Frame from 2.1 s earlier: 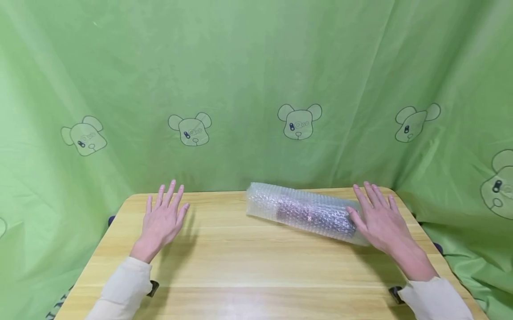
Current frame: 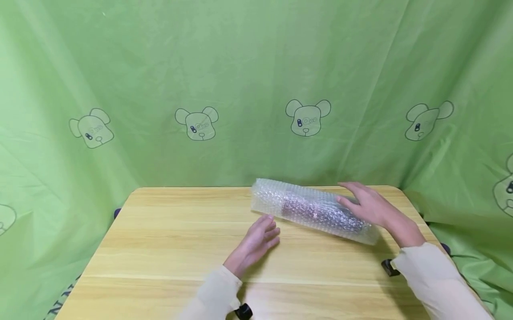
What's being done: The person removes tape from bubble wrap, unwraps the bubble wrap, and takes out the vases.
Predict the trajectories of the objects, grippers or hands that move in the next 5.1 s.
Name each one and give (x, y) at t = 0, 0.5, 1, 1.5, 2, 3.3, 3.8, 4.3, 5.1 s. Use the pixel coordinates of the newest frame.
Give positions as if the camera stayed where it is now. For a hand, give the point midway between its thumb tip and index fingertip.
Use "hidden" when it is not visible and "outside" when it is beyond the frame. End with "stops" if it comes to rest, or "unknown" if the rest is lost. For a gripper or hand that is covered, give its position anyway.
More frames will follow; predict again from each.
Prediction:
clear bubble wrap sheet: (313, 211) (313, 211) (313, 211) (313, 210) (313, 211) (296, 228) (294, 227) (288, 229) (280, 230)
ribbed tinted glass vase: (322, 214) (322, 214) (322, 214) (322, 214) (321, 213) (300, 234) (296, 233) (290, 233) (278, 234)
small piece of clear tape: (315, 215) (315, 215) (315, 215) (315, 214) (314, 215) (286, 219) (287, 215) (283, 214) (277, 215)
left hand: (282, 215) (295, 214) (301, 207) (302, 203) (301, 203) (283, 208) (280, 207) (277, 206) (273, 206)
right hand: (348, 189) (345, 194) (345, 199) (345, 204) (346, 207) (325, 227) (322, 229) (314, 233) (305, 237)

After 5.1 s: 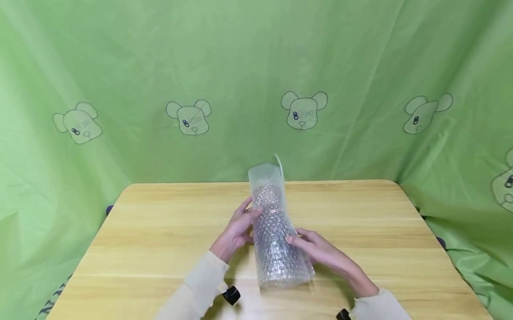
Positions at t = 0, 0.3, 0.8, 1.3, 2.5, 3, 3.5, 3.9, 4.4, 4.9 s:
left hand: (269, 202) (268, 202) (268, 201) (268, 202) (273, 212) stops
right hand: (301, 233) (298, 233) (298, 233) (298, 227) (304, 224) (293, 205) (283, 210) stops

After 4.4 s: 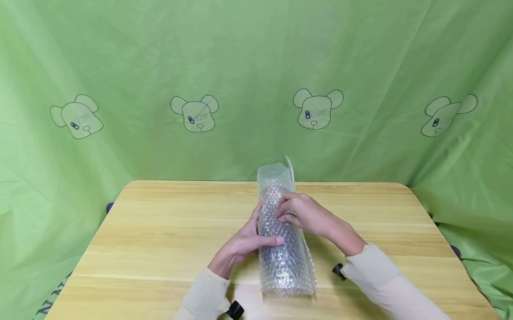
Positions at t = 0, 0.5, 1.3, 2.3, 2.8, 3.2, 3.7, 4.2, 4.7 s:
clear bubble wrap sheet: (282, 231) (282, 231) (283, 231) (289, 231) stops
small piece of clear tape: (279, 217) (280, 217) (292, 217) (329, 224) (335, 233) (335, 237) (337, 236) hidden hidden
right hand: (292, 218) (292, 218) (307, 218) (340, 223) (348, 233) (349, 237) (351, 236) (340, 214) (320, 228)

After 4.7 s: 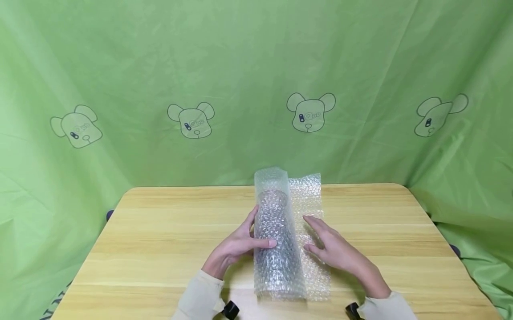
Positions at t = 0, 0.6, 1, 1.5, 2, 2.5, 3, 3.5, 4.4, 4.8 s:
left hand: (277, 221) (276, 221) (274, 222) (268, 224) (289, 228) (298, 242) (293, 239) (285, 237) (269, 240) (279, 239)
right hand: (317, 230) (315, 240) (316, 242) unknown

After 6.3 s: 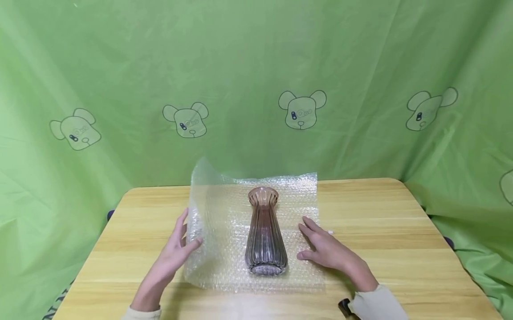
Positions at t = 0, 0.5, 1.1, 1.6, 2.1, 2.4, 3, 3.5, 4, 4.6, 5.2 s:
clear bubble wrap sheet: (254, 231) (247, 232) (244, 233) stops
left hand: (209, 222) (186, 230) (179, 241) (180, 227) (220, 211) (225, 212) (225, 214) (227, 221) (226, 224) stops

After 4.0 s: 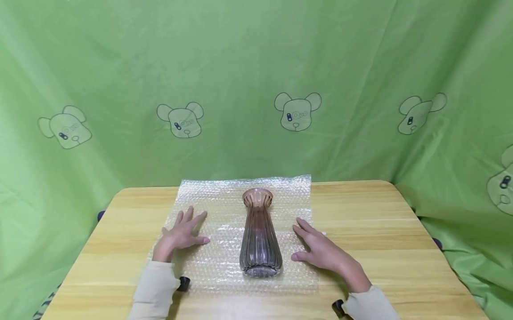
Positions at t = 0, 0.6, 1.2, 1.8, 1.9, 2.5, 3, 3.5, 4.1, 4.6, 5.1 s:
clear bubble wrap sheet: (236, 235) (236, 235) (236, 235) (236, 235) (236, 235) (240, 237) (242, 239) (248, 245) (253, 252) (258, 256) (260, 257)
ribbed tinted glass vase: (260, 234) (260, 234) (260, 234) (260, 234) (259, 234) (265, 235) (269, 222) (268, 205) (270, 181) (265, 169) (264, 168)

